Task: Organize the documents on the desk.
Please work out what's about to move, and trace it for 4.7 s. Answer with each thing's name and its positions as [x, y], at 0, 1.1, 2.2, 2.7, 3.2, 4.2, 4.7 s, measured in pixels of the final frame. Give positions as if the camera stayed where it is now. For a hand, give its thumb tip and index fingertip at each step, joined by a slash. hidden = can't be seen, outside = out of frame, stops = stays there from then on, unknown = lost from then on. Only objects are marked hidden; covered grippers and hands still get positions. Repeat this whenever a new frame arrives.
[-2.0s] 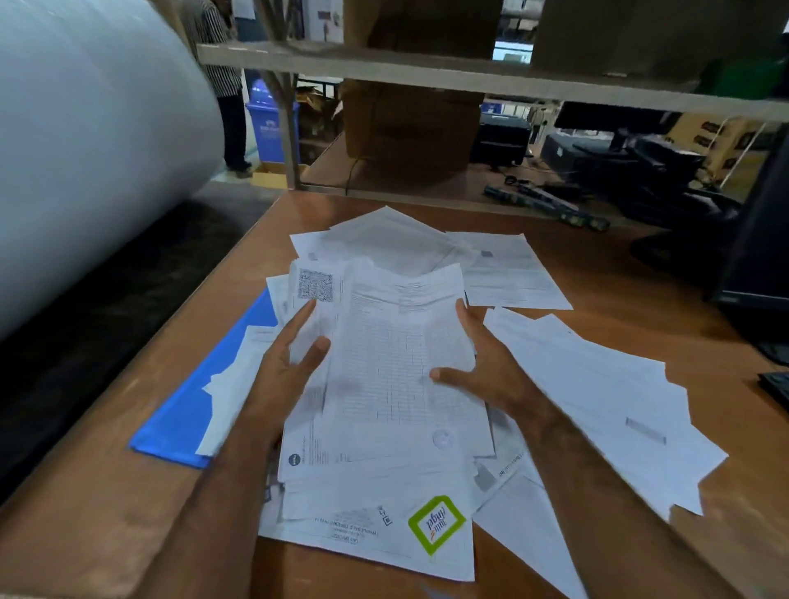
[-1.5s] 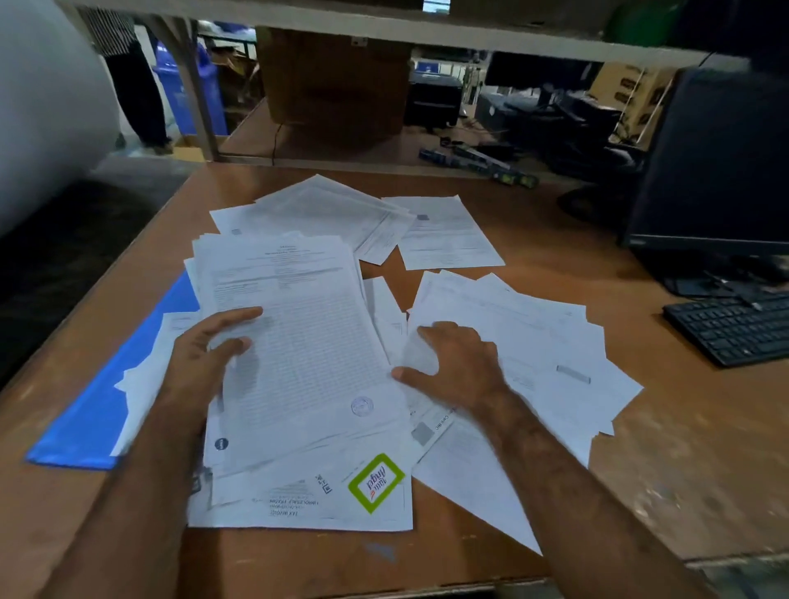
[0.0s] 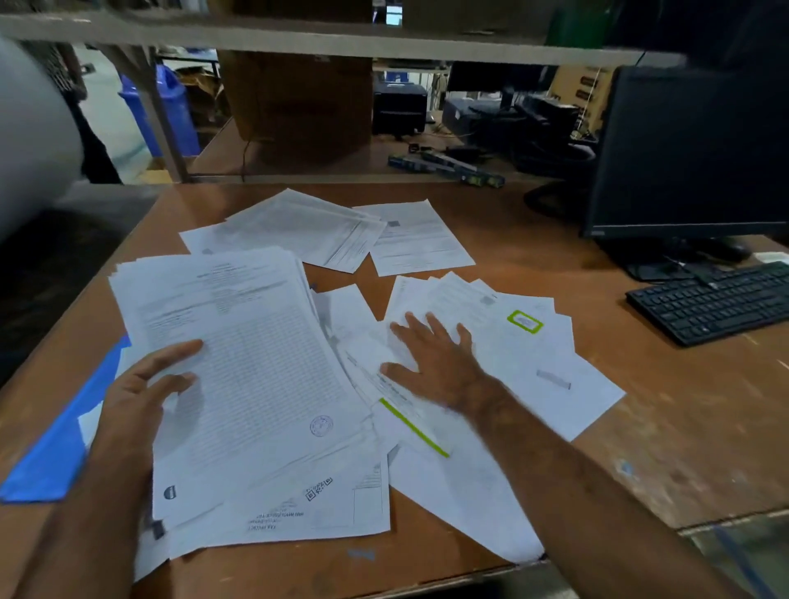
stack of white documents: [244, 398] [294, 396] [200, 360] [166, 381] [257, 389] [281, 380] [274, 386]
table sheet with purple stamp: [240, 377] [293, 377] hidden hidden hidden hidden hidden
letter with green logo and stripe: [462, 364] [451, 262] [197, 344] [162, 360] [256, 376] [280, 365] [251, 371]
printed form with barcode: hidden hidden [325, 338] [354, 317] [378, 324] [436, 274] [359, 332]
left hand: [194, 378]/[198, 348] [245, 376]/[254, 343] [139, 369]/[145, 323] [97, 388]/[93, 336] [194, 381]/[210, 346] [225, 368]/[239, 330] [227, 370]/[234, 326]
right hand: [385, 365]/[394, 328] [523, 235]/[510, 213] [337, 336]/[347, 313] [356, 366]/[369, 354] [403, 331]/[430, 302] [481, 273]/[484, 234] [394, 341]/[392, 292]

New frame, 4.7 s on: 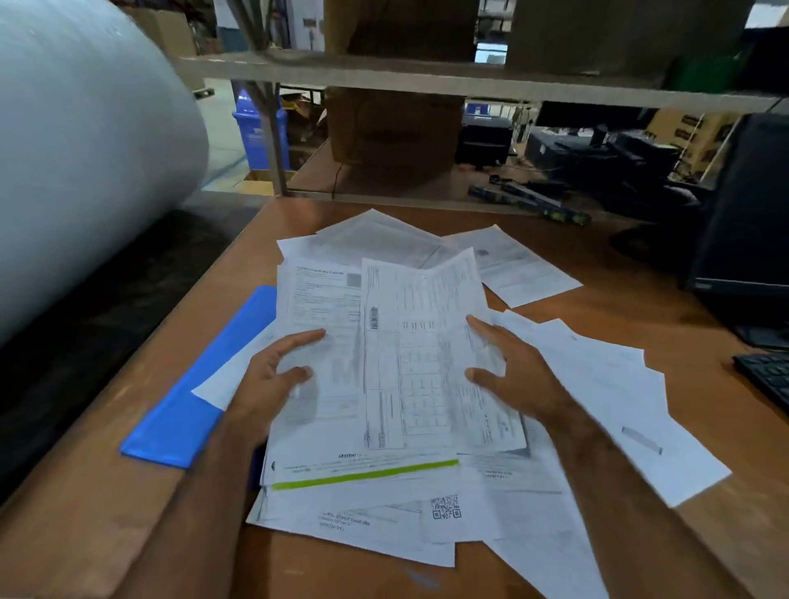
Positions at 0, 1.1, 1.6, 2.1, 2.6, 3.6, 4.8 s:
stack of white documents: [351, 395] [339, 390] [341, 397] [347, 385] [348, 386] [353, 378] [357, 383]
letter with green logo and stripe: [333, 377] [339, 354] hidden hidden hidden hidden hidden
printed form with barcode: [434, 356] [438, 410] [367, 384] [352, 356] stops
printed sheet with dark logo: hidden hidden hidden hidden [492, 423] [538, 345] [506, 307]
left hand: [312, 373]/[324, 333] [308, 372]/[318, 332] [296, 331]/[306, 308] [307, 341]/[279, 301] [311, 366]/[323, 346] [310, 369]/[321, 330] [315, 370]/[328, 334]
right hand: [469, 370]/[471, 320] [395, 403]/[434, 367] [375, 405]/[350, 375] [341, 380]/[336, 328] [449, 406]/[462, 346] [579, 315]/[574, 284] [560, 303]/[558, 275]

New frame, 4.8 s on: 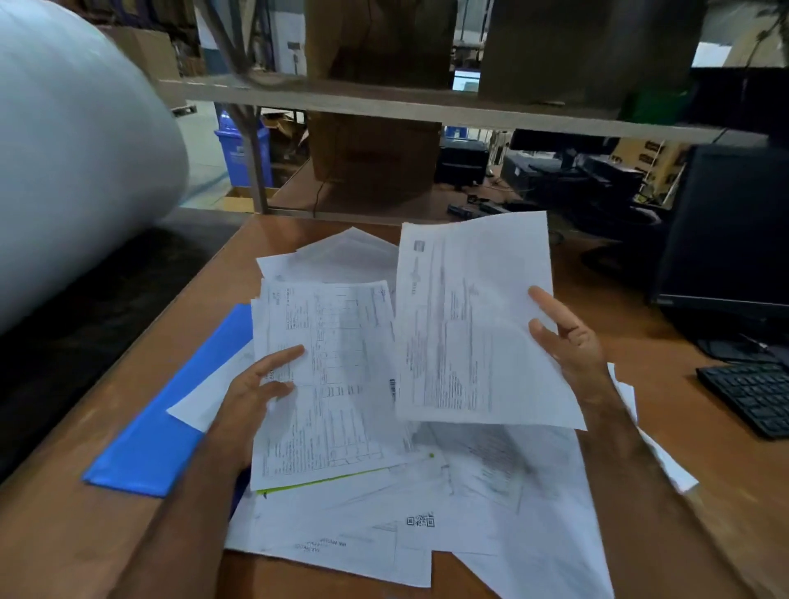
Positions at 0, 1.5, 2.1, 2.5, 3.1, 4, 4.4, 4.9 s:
stack of white documents: [335, 401] [319, 416] [320, 417] [344, 409] [343, 412] [341, 409] [323, 415] [317, 409]
printed sheet with dark logo: [481, 324] [320, 391] [324, 386] [346, 379] [328, 380] hidden hidden hidden
printed form with barcode: [475, 463] [480, 408] [500, 416] [499, 407] [415, 361] [353, 381] [338, 395] [330, 388]
invoice with QR code and barcode: hidden hidden hidden hidden hidden [489, 446] [489, 429] [485, 398]
left hand: [293, 389]/[307, 353] [269, 399]/[284, 368] [276, 394]/[291, 364] [302, 392]/[317, 359] [299, 392]/[310, 346] [296, 388]/[314, 362] [273, 398]/[287, 374] [274, 394]/[289, 375]
right hand: [531, 320]/[529, 293] [475, 404]/[514, 382] [491, 406]/[548, 397] [531, 396]/[533, 368] [429, 384]/[445, 345] [460, 415]/[513, 378] [508, 391]/[538, 362] [490, 332]/[477, 318]

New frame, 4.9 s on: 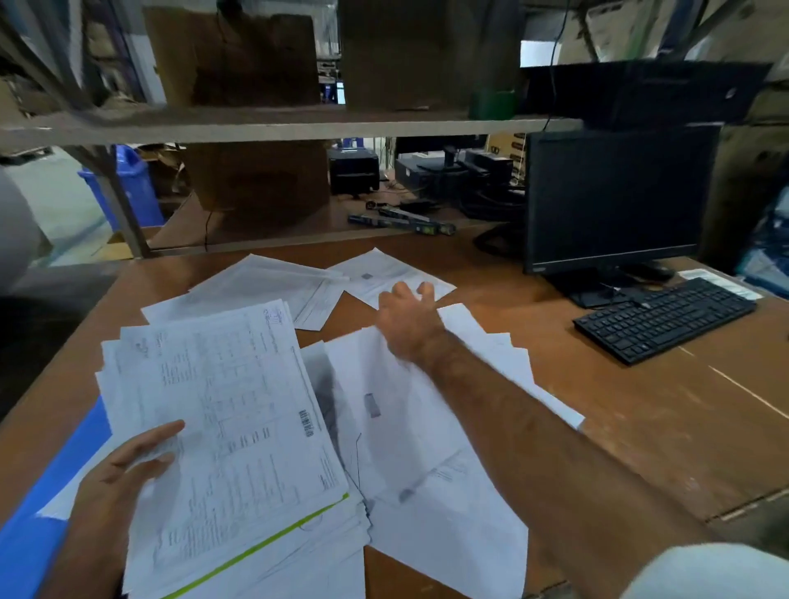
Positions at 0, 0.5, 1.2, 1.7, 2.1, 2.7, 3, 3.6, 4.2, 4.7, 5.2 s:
stack of white documents: [228, 457] [235, 469] [250, 460] [256, 466] [259, 482] [262, 468] [266, 453] [238, 440] [252, 481] [268, 482] [269, 485]
printed form with barcode: [228, 432] [237, 441] [256, 426] [237, 443] hidden hidden hidden hidden hidden hidden hidden
invoice with QR code and barcode: [401, 395] [412, 442] [420, 431] [352, 371] [293, 432] [256, 433] [262, 419] [237, 427] [229, 458] [238, 434] hidden
sheet with printed table: [259, 287] [259, 287] [259, 287] [259, 287] [259, 287] [259, 287] [259, 287] [271, 291] [325, 404] [292, 443] [295, 436]
left hand: [174, 455]/[186, 431] [178, 459]/[194, 433] [200, 446]/[216, 416] [198, 457]/[204, 407] [177, 418]/[177, 385] [204, 447]/[215, 419] [219, 422]/[229, 392] [185, 433]/[196, 402] [192, 445]/[205, 405] [203, 420]/[206, 385] [201, 420]/[213, 392]
right hand: [392, 333]/[379, 321] [348, 432]/[347, 392] [431, 397]/[422, 378] [368, 357]/[361, 332] [319, 395]/[310, 356] [345, 382]/[369, 346] [352, 352]/[369, 352] [304, 315]/[315, 302] [405, 378]/[399, 369] [289, 467]/[291, 410] [279, 460]/[286, 418]

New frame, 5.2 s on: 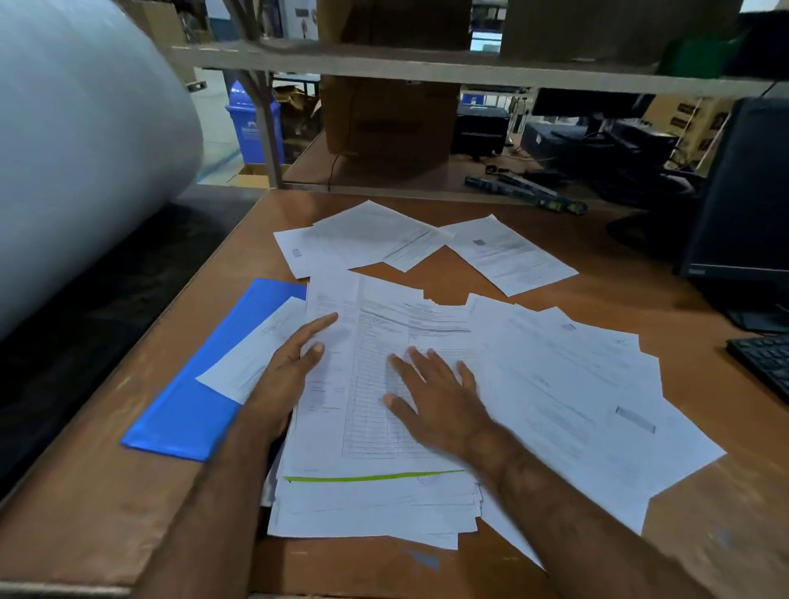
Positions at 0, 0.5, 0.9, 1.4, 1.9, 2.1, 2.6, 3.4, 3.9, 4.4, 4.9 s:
stack of white documents: [372, 414] [374, 408] [364, 377] [373, 385] [371, 406] [369, 407] [366, 403] [308, 303] [372, 394] [372, 408] [356, 398]
sheet with printed table: [407, 377] [371, 381] [360, 360] [369, 370] [370, 384] [368, 386] [362, 384] [304, 283] [373, 374] hidden hidden
sheet with printed table: [376, 232] [376, 232] [376, 232] [407, 246] [493, 320] [473, 335] [443, 348] [497, 361] [511, 267] [371, 369] [355, 371]
invoice with QR code and barcode: [323, 249] [323, 249] [327, 244] [341, 251] [436, 345] [439, 375] [485, 371] [485, 371] [485, 371] [485, 371] [492, 369]
left hand: [326, 339]/[338, 318] [320, 372]/[341, 337] [321, 366]/[336, 331] [324, 368]/[338, 334] [320, 369]/[337, 335] [318, 372]/[333, 337] [315, 364]/[332, 330] [251, 305]/[266, 258] [318, 369]/[340, 340] [336, 342]/[311, 300] [310, 368]/[325, 338]
right hand: [385, 395]/[392, 359] [377, 316]/[369, 315] [332, 260]/[364, 234] [396, 263]/[395, 253] [533, 368]/[513, 364] [526, 371]/[509, 376] [476, 396]/[450, 383] [530, 368]/[533, 344] [565, 282]/[567, 250] [410, 380]/[412, 337] [486, 374]/[509, 376]

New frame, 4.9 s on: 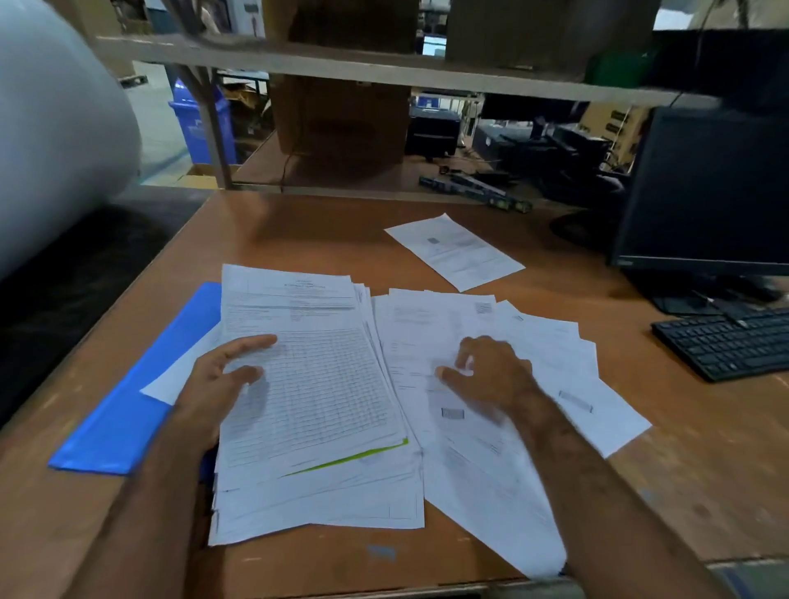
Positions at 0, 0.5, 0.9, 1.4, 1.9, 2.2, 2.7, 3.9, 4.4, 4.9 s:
sheet with printed table: [308, 371] [309, 374] [306, 368] [277, 374] [257, 375] hidden hidden hidden hidden hidden
invoice with QR code and barcode: [444, 361] [455, 356] [467, 290] [414, 300] [355, 363] [313, 368] stops
white printed text sheet: hidden hidden [482, 439] [482, 439] [469, 423] [462, 414] [452, 401] [481, 404] [473, 379] [466, 374]
left hand: [261, 371]/[276, 339] [262, 370]/[274, 341] [264, 369]/[276, 342] [260, 374]/[274, 342] [258, 346]/[263, 313] [265, 359]/[278, 338] [270, 367]/[276, 339] stops
right hand: [438, 365]/[460, 366] [476, 352]/[482, 323] [481, 315]/[509, 249] [457, 306]/[467, 230] [382, 367]/[397, 317] [375, 340]/[387, 311] [418, 369]/[424, 337] [498, 369]/[539, 383] [466, 360]/[501, 369] [487, 369]/[515, 334]

